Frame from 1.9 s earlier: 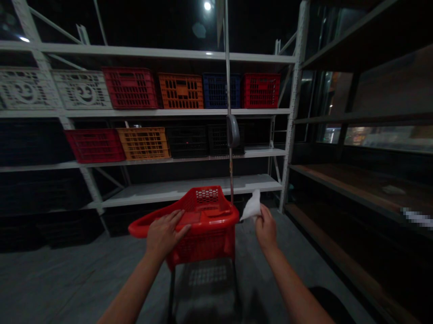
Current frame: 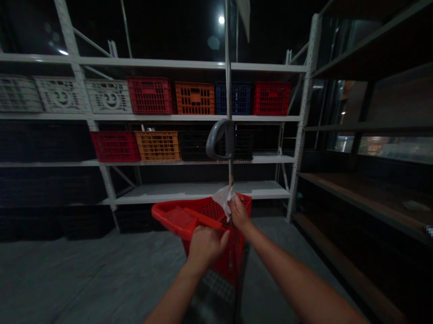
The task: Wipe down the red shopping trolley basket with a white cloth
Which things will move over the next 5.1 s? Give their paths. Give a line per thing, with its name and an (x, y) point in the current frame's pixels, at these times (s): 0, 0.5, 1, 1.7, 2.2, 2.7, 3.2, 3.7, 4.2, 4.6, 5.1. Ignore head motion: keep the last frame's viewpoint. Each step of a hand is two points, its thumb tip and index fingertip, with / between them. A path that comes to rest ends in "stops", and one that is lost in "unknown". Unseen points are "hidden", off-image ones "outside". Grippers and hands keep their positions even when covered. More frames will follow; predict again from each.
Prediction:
red shopping trolley: (213, 225) (213, 227) (220, 233) (222, 227) (221, 233) (220, 246) (219, 254) (216, 250) (216, 247) (216, 250) (222, 246)
white cloth: (225, 198) (217, 174) (234, 218) (216, 231) (233, 225) (225, 239) (186, 241) (188, 232) (186, 229) (188, 208) (201, 246)
left hand: (228, 232)/(220, 239) (220, 234)/(212, 244) (215, 234)/(206, 245) (196, 238)/(190, 246) (204, 236)/(195, 235) (190, 241)/(171, 251) (182, 248)/(165, 255) (182, 248)/(167, 255) (182, 253)/(166, 261) (183, 248)/(166, 258) (183, 243)/(167, 248)
right hand: (230, 200)/(225, 196) (223, 174)/(217, 170) (232, 227)/(227, 225) (222, 230)/(215, 229) (235, 228)/(232, 227) (230, 241)/(228, 247) (187, 235)/(179, 236) (187, 231)/(179, 230) (183, 233)/(181, 230) (185, 210)/(185, 210) (211, 254)/(201, 242)

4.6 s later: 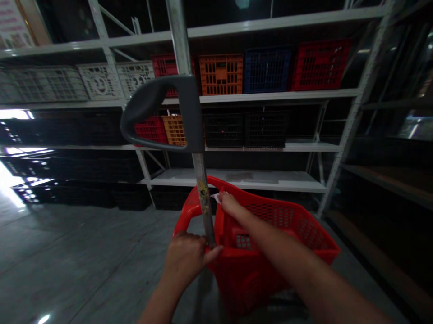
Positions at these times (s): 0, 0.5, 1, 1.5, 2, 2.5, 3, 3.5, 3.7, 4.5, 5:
red shopping trolley: (256, 252) (261, 247) (264, 247) (258, 241) (259, 238) (260, 234) (256, 246) stops
white cloth: (217, 197) (236, 243) (232, 238) (304, 240) (240, 228) (332, 235) (268, 289) (275, 290) (279, 286) outside (260, 293)
left hand: (220, 246)/(201, 251) (219, 239)/(202, 241) (219, 234)/(201, 235) (216, 228)/(200, 228) (214, 223)/(198, 225) (216, 218)/(202, 208) (273, 306)/(263, 264) (273, 294)/(274, 287) (279, 289)/(277, 283) outside/(260, 322) (265, 307)/(251, 291)
right hand: (215, 198)/(214, 198) (248, 253)/(236, 238) (236, 245)/(229, 233) (312, 248)/(301, 235) (242, 243)/(236, 226) (341, 247)/(330, 232) (277, 292)/(269, 279) (288, 226)/(289, 229) (275, 205)/(275, 207) (268, 212)/(269, 215) (265, 283)/(262, 283)

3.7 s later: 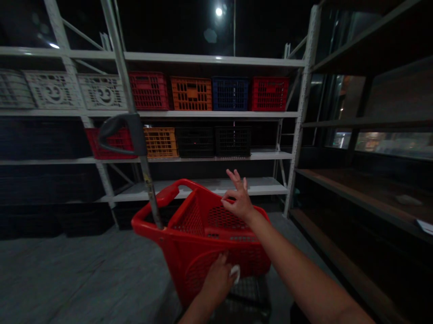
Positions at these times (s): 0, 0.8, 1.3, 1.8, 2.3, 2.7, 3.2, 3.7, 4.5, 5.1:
red shopping trolley: (211, 240) (211, 240) (211, 240) (211, 240) (211, 240) (211, 240) (211, 240) (211, 240) (215, 239) (218, 234)
white cloth: (235, 273) (217, 312) (212, 276) (213, 293) (203, 292) (200, 295) (200, 288) (195, 288) (180, 236) (184, 228)
left hand: (234, 274)/(235, 272) (219, 313)/(218, 309) (215, 285)/(206, 277) (196, 291)/(200, 262) (174, 271)/(195, 276) (193, 294)/(194, 281) (184, 293)/(182, 288) (185, 288)/(182, 254) (165, 229)/(157, 227) (173, 225)/(165, 225)
right hand: (224, 201)/(225, 203) (222, 208)/(223, 210) (216, 266)/(215, 268) (213, 269)/(217, 264) (212, 271)/(213, 276) (212, 282)/(209, 273) (218, 272)/(211, 259) (197, 276)/(198, 276) (185, 248)/(179, 232) (188, 240)/(183, 226)

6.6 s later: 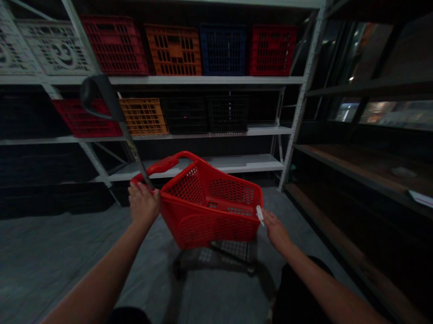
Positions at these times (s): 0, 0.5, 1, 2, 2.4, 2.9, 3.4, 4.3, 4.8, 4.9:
red shopping trolley: (206, 207) (203, 201) (204, 199) (206, 207) (206, 211) (206, 211) (204, 211) (203, 215) stops
white cloth: (260, 215) (241, 226) (236, 222) (252, 212) (247, 219) (233, 216) (238, 234) (228, 218) (218, 240) (215, 252)
left hand: (160, 191)/(142, 183) (233, 216)/(232, 219) (222, 216)/(222, 220) (212, 232)/(213, 238) (204, 233)/(206, 235) (232, 238)/(225, 247) (230, 238)/(223, 247) (220, 249)/(214, 257) (204, 259)/(197, 266) (203, 261)/(196, 267)
right hand: (271, 226)/(258, 211) (251, 233)/(239, 224) (237, 234)/(231, 223) (261, 222)/(251, 214) (255, 227)/(248, 215) (235, 217)/(230, 211) (240, 233)/(236, 234) (233, 217)/(227, 216) (222, 252)/(215, 244) (222, 261)/(210, 256)

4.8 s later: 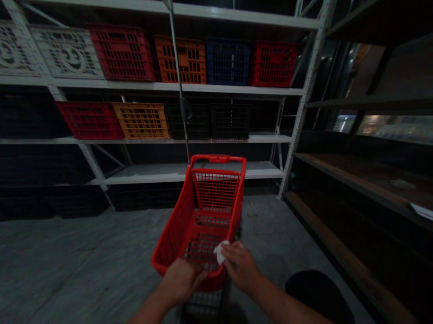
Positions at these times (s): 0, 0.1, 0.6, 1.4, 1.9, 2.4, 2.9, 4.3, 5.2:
red shopping trolley: (206, 225) (207, 225) (209, 222) (208, 220) (208, 218) (207, 219) (202, 220) (189, 220) (191, 221)
white cloth: (221, 251) (218, 264) (235, 212) (231, 212) (234, 204) (224, 218) (193, 236) (243, 199) (249, 197)
left hand: (206, 273)/(198, 280) (205, 274)/(197, 281) (200, 264)/(195, 268) (204, 263)/(197, 273) (201, 260)/(193, 269) (191, 266)/(189, 274) (171, 258)/(166, 268) (204, 219)/(198, 226) (205, 222)/(199, 229)
right hand: (225, 265)/(218, 256) (225, 275)/(213, 269) (234, 220)/(228, 212) (229, 225)/(225, 218) (237, 209)/(229, 205) (227, 224)/(220, 219) (191, 253)/(183, 245) (247, 200)/(244, 195) (251, 198)/(250, 197)

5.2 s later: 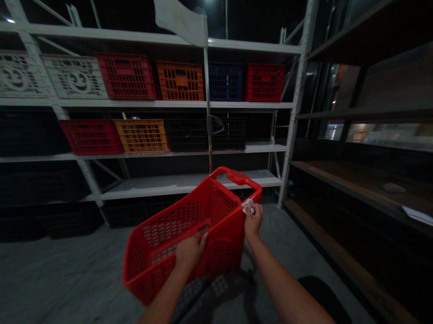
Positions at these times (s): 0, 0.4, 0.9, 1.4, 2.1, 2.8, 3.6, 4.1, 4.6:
red shopping trolley: (192, 234) (191, 234) (190, 233) (191, 232) (187, 230) (186, 227) (190, 228) (193, 222) (200, 224)
white cloth: (248, 207) (262, 211) (251, 205) (248, 197) (226, 196) (222, 205) (237, 196) (246, 191) (230, 196)
left hand: (207, 234)/(200, 242) (205, 235)/(198, 242) (189, 237)/(186, 243) (210, 225)/(211, 218) (210, 226)/(210, 233) (204, 226)/(206, 232) (194, 227)/(200, 230) (183, 225)/(191, 228) (208, 220)/(201, 237)
right hand: (250, 207)/(250, 207) (264, 210)/(261, 208) (255, 208)/(248, 204) (253, 202)/(246, 196) (230, 199)/(223, 200) (223, 198)/(227, 204) (210, 242)/(204, 233) (254, 184)/(249, 188) (235, 201)/(230, 193)

